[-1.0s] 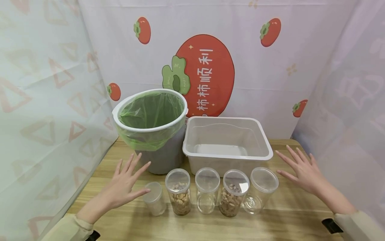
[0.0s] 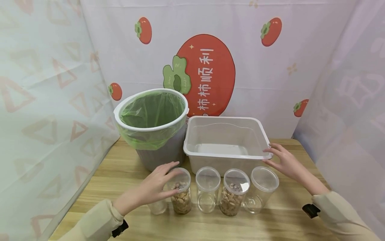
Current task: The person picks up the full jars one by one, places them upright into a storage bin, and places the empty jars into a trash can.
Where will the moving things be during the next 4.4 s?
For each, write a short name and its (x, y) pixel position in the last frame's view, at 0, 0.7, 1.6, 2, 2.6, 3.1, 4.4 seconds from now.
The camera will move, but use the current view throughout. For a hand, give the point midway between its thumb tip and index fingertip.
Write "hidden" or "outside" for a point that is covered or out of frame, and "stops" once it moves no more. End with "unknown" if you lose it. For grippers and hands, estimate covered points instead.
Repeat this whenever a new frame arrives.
clear lidded jar of nuts: (180, 191) (181, 191) (178, 166) (181, 149) (199, 126) (207, 125) (206, 142)
left hand: (182, 183) (186, 186) (183, 154) (188, 131) (207, 107) (215, 107) (213, 133)

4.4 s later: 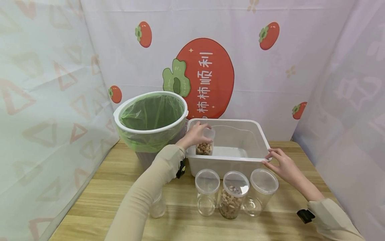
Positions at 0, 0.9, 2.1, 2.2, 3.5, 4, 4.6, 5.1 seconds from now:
clear lidded jar of nuts: (233, 195) (233, 195) (233, 195) (233, 195) (233, 195) (235, 193) (235, 183) (236, 167)
left hand: (212, 135) (211, 141) (230, 164) (232, 169) (239, 187) (240, 185) (239, 170) (240, 152)

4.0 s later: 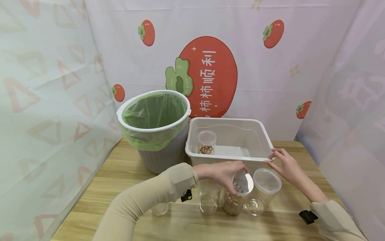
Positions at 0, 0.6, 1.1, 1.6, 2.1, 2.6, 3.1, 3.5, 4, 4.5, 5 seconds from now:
clear lidded jar of nuts: (238, 193) (237, 182) (238, 166) (238, 151) (238, 136) (234, 127) (228, 136) (228, 142) (228, 146) stops
left hand: (242, 185) (242, 169) (243, 152) (242, 133) (242, 118) (237, 113) (232, 123) (231, 135) (231, 143) stops

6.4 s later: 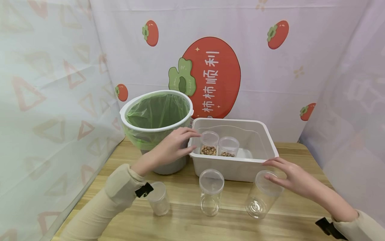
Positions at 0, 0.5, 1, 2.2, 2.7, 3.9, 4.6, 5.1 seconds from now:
tall empty clear lidded jar: (263, 194) (263, 194) (263, 195) (262, 188) (262, 173) (247, 142) (221, 115) (202, 104)
left hand: (198, 142) (161, 134) (144, 131) stops
right hand: (265, 173) (263, 182) (262, 186) (267, 177) (276, 169) (280, 141) (250, 113) (224, 99)

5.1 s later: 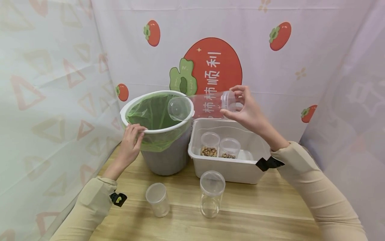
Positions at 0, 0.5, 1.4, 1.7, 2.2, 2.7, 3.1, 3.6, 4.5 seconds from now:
tall empty clear lidded jar: (204, 105) (189, 104) (171, 112) (171, 114) hidden hidden hidden hidden hidden
right hand: (227, 100) (202, 92) (176, 100) (174, 103) (179, 113) (187, 129) (193, 144) (200, 162) (204, 183)

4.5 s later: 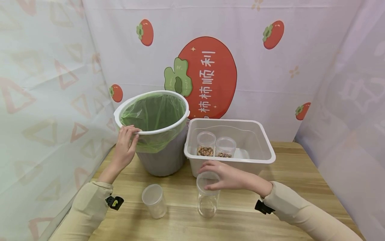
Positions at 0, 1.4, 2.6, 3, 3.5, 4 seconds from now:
tall empty clear lidded jar: (208, 194) (207, 196) (203, 178) (206, 164) (211, 150) (214, 136)
right hand: (201, 183) (203, 189) (209, 170) (217, 157) (225, 144) (234, 130)

